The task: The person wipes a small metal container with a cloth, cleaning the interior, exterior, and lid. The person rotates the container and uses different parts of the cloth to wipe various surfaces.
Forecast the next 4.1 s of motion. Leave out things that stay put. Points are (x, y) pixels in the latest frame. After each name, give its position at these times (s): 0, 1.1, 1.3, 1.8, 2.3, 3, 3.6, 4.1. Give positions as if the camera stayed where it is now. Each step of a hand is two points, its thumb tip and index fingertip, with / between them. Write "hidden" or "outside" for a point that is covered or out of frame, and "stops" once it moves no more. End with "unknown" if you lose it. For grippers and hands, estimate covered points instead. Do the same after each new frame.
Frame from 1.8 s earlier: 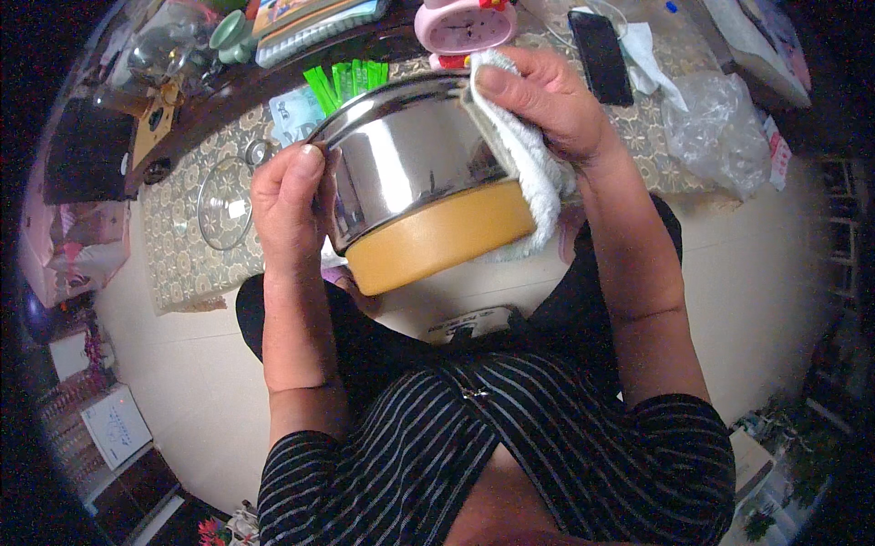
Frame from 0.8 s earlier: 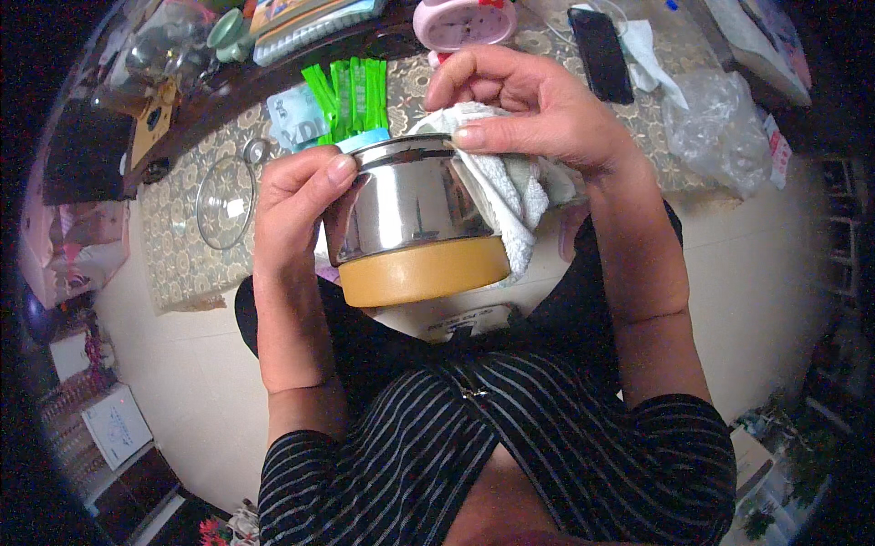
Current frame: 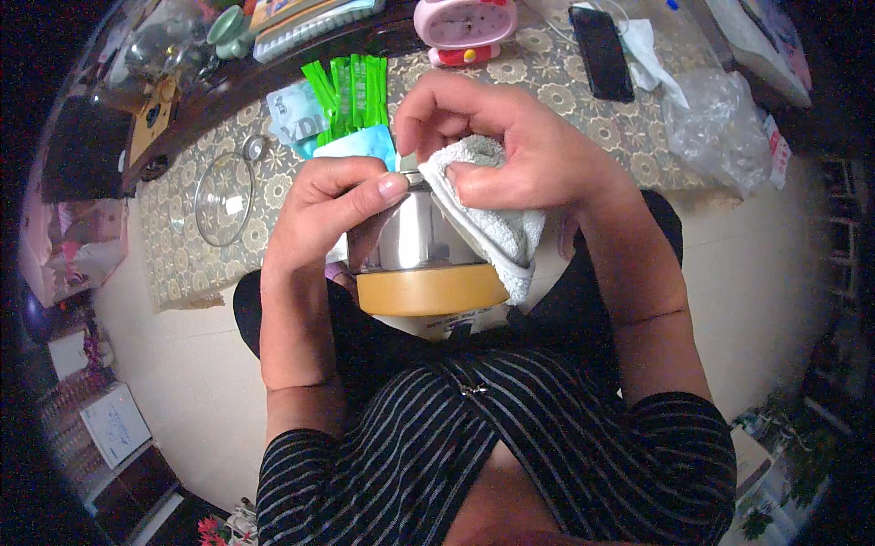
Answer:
steel pot with yellow base: (421, 246) (338, 143) (343, 129) (433, 149) (391, 121) (359, 142) (389, 120) (365, 148)
white and green striped cloth: (492, 225) (487, 181) (478, 166) (521, 147) (469, 142) (413, 135) (458, 163) (433, 121)
left hand: (392, 178)/(389, 211) (246, 132)/(295, 99) (246, 131)/(297, 94) (340, 176)/(361, 169) (359, 134)/(369, 130) (334, 139)/(367, 142) (413, 177)/(402, 168) (349, 149)/(373, 174)
right hand: (455, 182)/(413, 149) (473, 79)/(445, 43) (473, 50)/(435, 36) (498, 35)/(465, 29) (453, 43)/(440, 12) (392, 150)/(385, 87) (438, 85)/(440, 47) (381, 167)/(382, 70)

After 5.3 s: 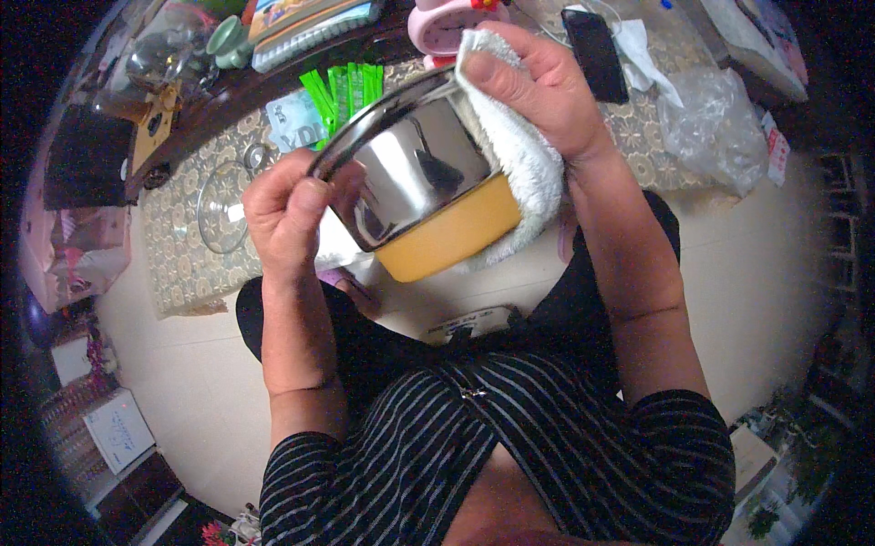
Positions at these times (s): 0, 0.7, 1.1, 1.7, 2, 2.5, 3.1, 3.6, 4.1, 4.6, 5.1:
steel pot with yellow base: (417, 177) (391, 169) (370, 191) (346, 145) (345, 152) (384, 133) (354, 126) (360, 125) (336, 131) (363, 120) (383, 119)
white and green striped cloth: (522, 157) (460, 170) (439, 170) (413, 158) (432, 144) (480, 170) (456, 178) (451, 172) (393, 102) (466, 166) (471, 171)
left hand: (315, 181)/(342, 181) (344, 151)/(361, 171) (327, 163)/(355, 173) (307, 148)/(327, 138) (324, 150)/(349, 151) (280, 157)/(328, 165) (262, 140)/(301, 133) (312, 136)/(326, 130) (302, 134)/(322, 127) (298, 145)/(320, 137) (320, 145)/(336, 136)
right hand: (463, 65)/(444, 59) (417, 106)/(415, 70) (404, 141)/(389, 102) (376, 181)/(382, 90) (378, 179)/(376, 90) (475, 55)/(443, 66) (458, 61)/(439, 60) (440, 85)/(417, 60) (402, 203)/(381, 171) (454, 60)/(438, 48) (475, 37)/(464, 34)

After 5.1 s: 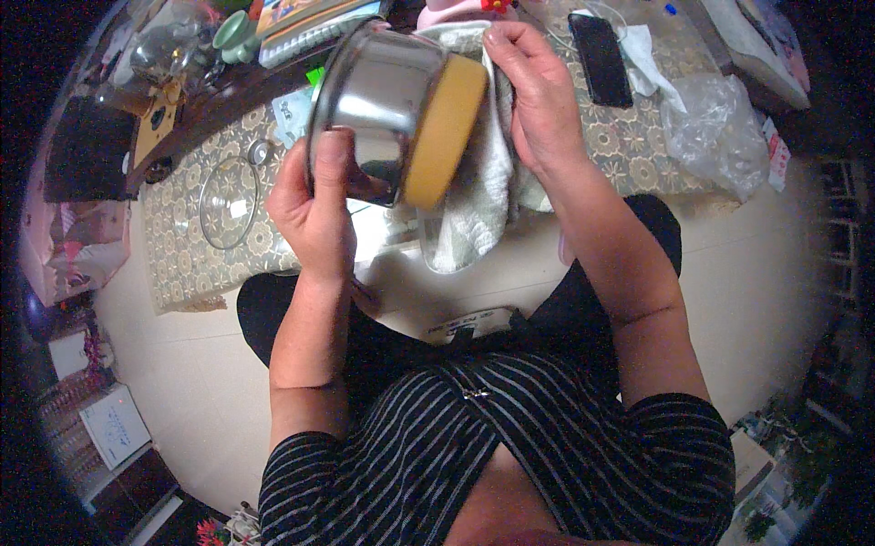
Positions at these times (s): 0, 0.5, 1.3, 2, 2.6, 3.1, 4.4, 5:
steel pot with yellow base: (394, 116) (390, 171) (409, 151) (384, 178) (426, 135) (368, 194) (422, 189) (389, 193)
white and green striped cloth: (479, 171) (422, 69) (471, 123) (468, 80) (506, 198) (461, 90) (507, 183) (460, 181)
left hand: (330, 141)/(345, 132) (358, 145)/(368, 154) (353, 150)/(365, 162) (353, 144)/(366, 154) (352, 171)/(360, 173) (307, 138)/(342, 165) (340, 183)/(348, 173) (367, 143)/(379, 157)
right hand: (486, 38)/(475, 35) (409, 141)/(388, 111) (454, 80)/(412, 59) (410, 146)/(384, 118) (468, 43)/(443, 35) (395, 174)/(363, 151) (460, 101)/(459, 98) (413, 140)/(400, 104)

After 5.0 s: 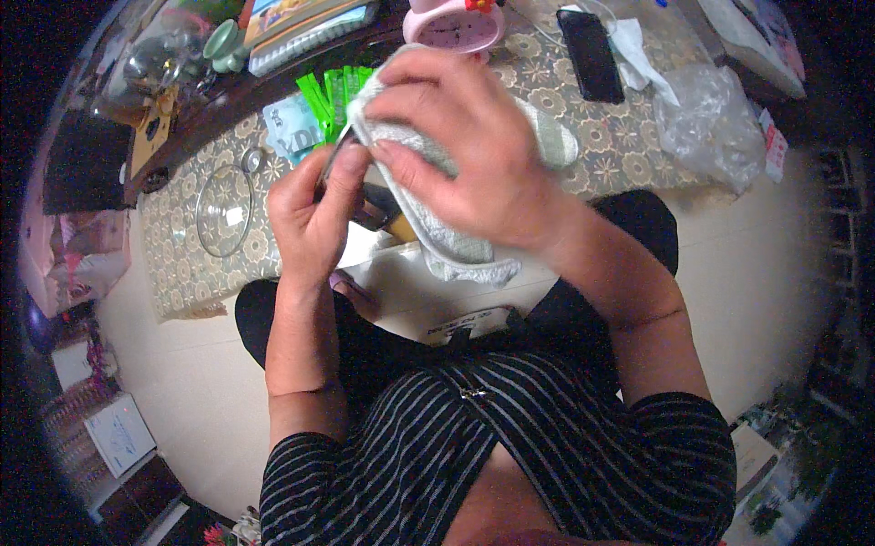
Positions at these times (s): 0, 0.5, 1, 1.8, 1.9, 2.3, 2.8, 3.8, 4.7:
steel pot with yellow base: (376, 198) (405, 143) (348, 188) (378, 135) (364, 134) (389, 129) (355, 128) (410, 147) (426, 214)
white and green striped cloth: (444, 184) (486, 198) (447, 92) (474, 169) (463, 170) (475, 169) (453, 170) (444, 57) (505, 81)
left hand: (352, 149)/(366, 163) (351, 161)/(354, 190) (320, 148)/(337, 138) (281, 163)/(319, 159) (270, 155)/(313, 149) (338, 152)/(344, 142) (317, 151)/(318, 137) (384, 161)/(371, 158) (406, 205)/(398, 205)
right hand: (396, 145)/(380, 110) (434, 54)/(421, 42) (358, 197)/(332, 123) (459, 48)/(424, 60) (460, 49)/(421, 66) (474, 53)/(455, 65) (428, 109)/(402, 87) (460, 56)/(425, 35) (415, 159)/(415, 139)

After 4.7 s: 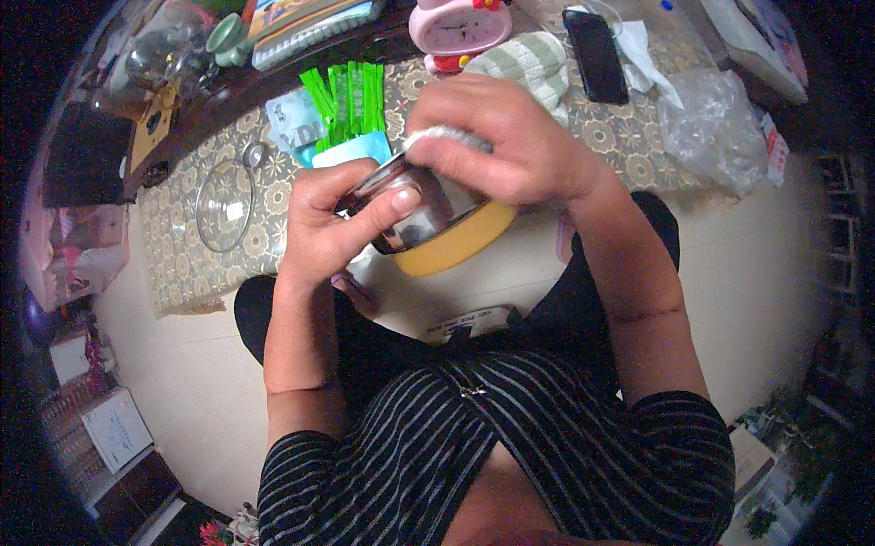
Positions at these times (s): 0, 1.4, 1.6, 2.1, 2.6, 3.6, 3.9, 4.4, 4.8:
steel pot with yellow base: (431, 212) (385, 97) (387, 97) (320, 87) (380, 79) (356, 106) (345, 103) (384, 114) (421, 198)
white and green striped cloth: (513, 79) (494, 56) (493, 61) (445, 107) (477, 110) (470, 149) (473, 148) (484, 142) (479, 164)
left hand: (410, 202)/(401, 202) (294, 103)/(338, 93) (314, 111)/(373, 105) (322, 144)/(276, 90) (359, 131)/(326, 89) (266, 113)/(299, 86) (266, 126)/(289, 97) (314, 122)/(310, 88) (376, 157)/(384, 110)
right hand: (420, 155)/(421, 135) (427, 145)/(416, 121) (410, 181)/(403, 156) (407, 144)/(421, 100) (379, 207)/(376, 177) (442, 96)/(429, 80) (457, 67)/(478, 1) (461, 62)/(475, 43) (438, 118)/(430, 89)

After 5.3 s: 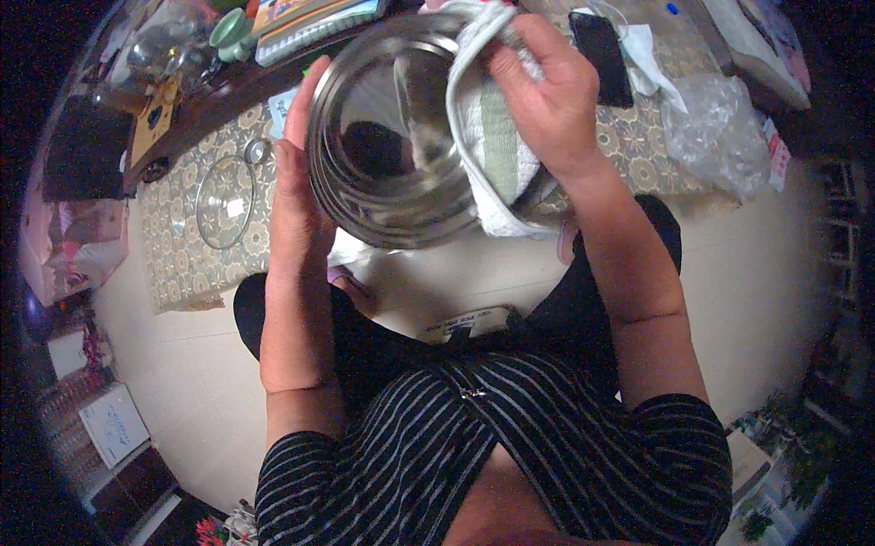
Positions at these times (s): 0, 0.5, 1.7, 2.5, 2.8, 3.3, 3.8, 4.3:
steel pot with yellow base: (403, 134) (378, 88) (407, 122) (407, 96) (426, 111) (388, 83) (421, 82) (405, 87)
white and green striped cloth: (499, 150) (483, 137) (492, 84) (506, 115) (539, 124) (506, 114) (523, 132) (522, 122)
left hand: (267, 137)/(332, 76) (385, 165)/(331, 103) (363, 124)/(356, 100) (364, 119)/(322, 72) (396, 131)/(358, 77) (349, 115)/(312, 82) (373, 121)/(334, 77) (361, 118)/(305, 73)
right hand: (481, 54)/(486, 20) (494, 51)/(492, 33) (428, 132)/(403, 100) (429, 170)/(416, 145) (423, 142)/(400, 101) (392, 166)/(393, 133) (392, 172)/(383, 143) (396, 185)/(430, 136)

